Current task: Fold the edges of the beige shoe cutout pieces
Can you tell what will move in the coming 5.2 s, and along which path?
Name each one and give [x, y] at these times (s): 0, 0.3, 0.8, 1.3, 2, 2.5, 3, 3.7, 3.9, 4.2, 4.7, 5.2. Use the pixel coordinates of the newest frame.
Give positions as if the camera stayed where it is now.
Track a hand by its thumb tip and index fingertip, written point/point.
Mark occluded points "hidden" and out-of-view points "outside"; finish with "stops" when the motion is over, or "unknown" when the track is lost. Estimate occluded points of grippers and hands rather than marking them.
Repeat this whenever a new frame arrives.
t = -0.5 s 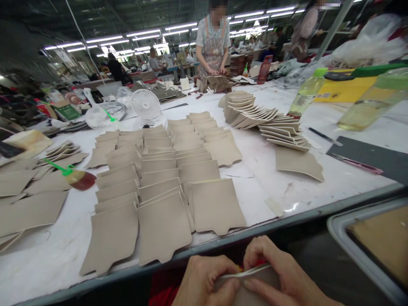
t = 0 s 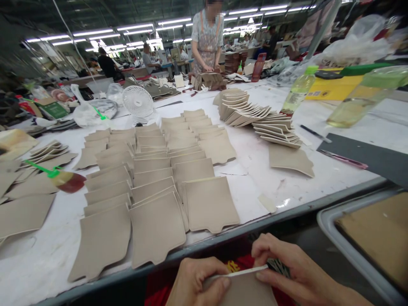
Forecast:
beige shoe cutout piece: [246, 291] [249, 290] [254, 292] [254, 292] [257, 293] [259, 295] [259, 296] [260, 298] [260, 298] [263, 300] [266, 302] [262, 301]
left hand: [224, 279]/[232, 286] [228, 287]/[241, 280] [235, 283]/[246, 287] [236, 283]/[246, 287] [240, 276]/[248, 277] [238, 268]/[248, 281] [239, 268]/[248, 278] [236, 271]/[247, 281] [236, 264]/[246, 279] [236, 271]/[244, 282] [234, 266]/[247, 281] [233, 264]/[242, 273]
right hand: [258, 270]/[256, 270] [253, 271]/[246, 269] [245, 268]/[247, 265] [246, 272]/[245, 265] [250, 269]/[244, 261] [247, 267]/[243, 260] [246, 267]/[243, 262] [248, 264]/[242, 262] [248, 264]/[244, 262] [249, 267]/[244, 261] stops

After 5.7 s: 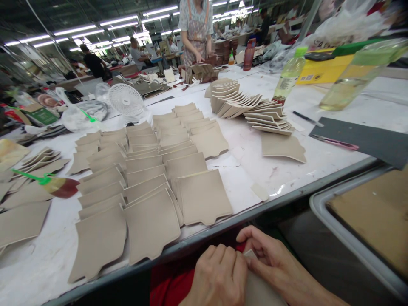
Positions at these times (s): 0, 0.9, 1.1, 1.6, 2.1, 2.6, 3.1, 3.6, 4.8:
beige shoe cutout piece: [260, 287] [258, 289] [262, 291] [255, 286] [259, 289] [257, 290] [252, 287] [256, 289] [236, 286]
left hand: [236, 257]/[242, 270] [236, 258]/[242, 267] [239, 263]/[243, 271] [224, 249]/[232, 259] [236, 257]/[242, 266] [230, 261]/[240, 267] [225, 250]/[232, 261] [231, 258]/[238, 267] [213, 260]/[212, 272]
right hand: [239, 252]/[237, 248] [240, 250]/[239, 249] [240, 252]/[238, 250] [241, 249]/[241, 249] [240, 250]/[238, 247] [239, 251]/[237, 250] [239, 249]/[238, 251] [239, 251]/[238, 251] [236, 256]/[231, 257]

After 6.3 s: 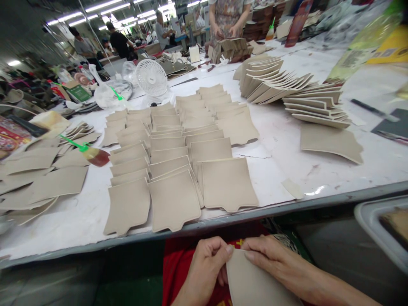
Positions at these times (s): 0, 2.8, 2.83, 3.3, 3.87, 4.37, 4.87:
beige shoe cutout piece: [238, 128] [271, 156] [262, 167] [250, 211] [232, 273] [237, 280] [243, 284]
right hand: [242, 251]/[252, 270] [291, 141]/[273, 145] [284, 159]/[267, 162] unknown

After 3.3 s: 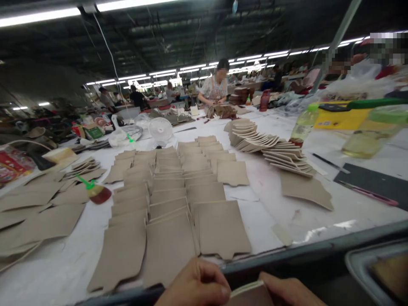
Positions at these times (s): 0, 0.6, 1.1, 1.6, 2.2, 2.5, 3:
beige shoe cutout piece: [242, 259] outside outside outside outside outside outside

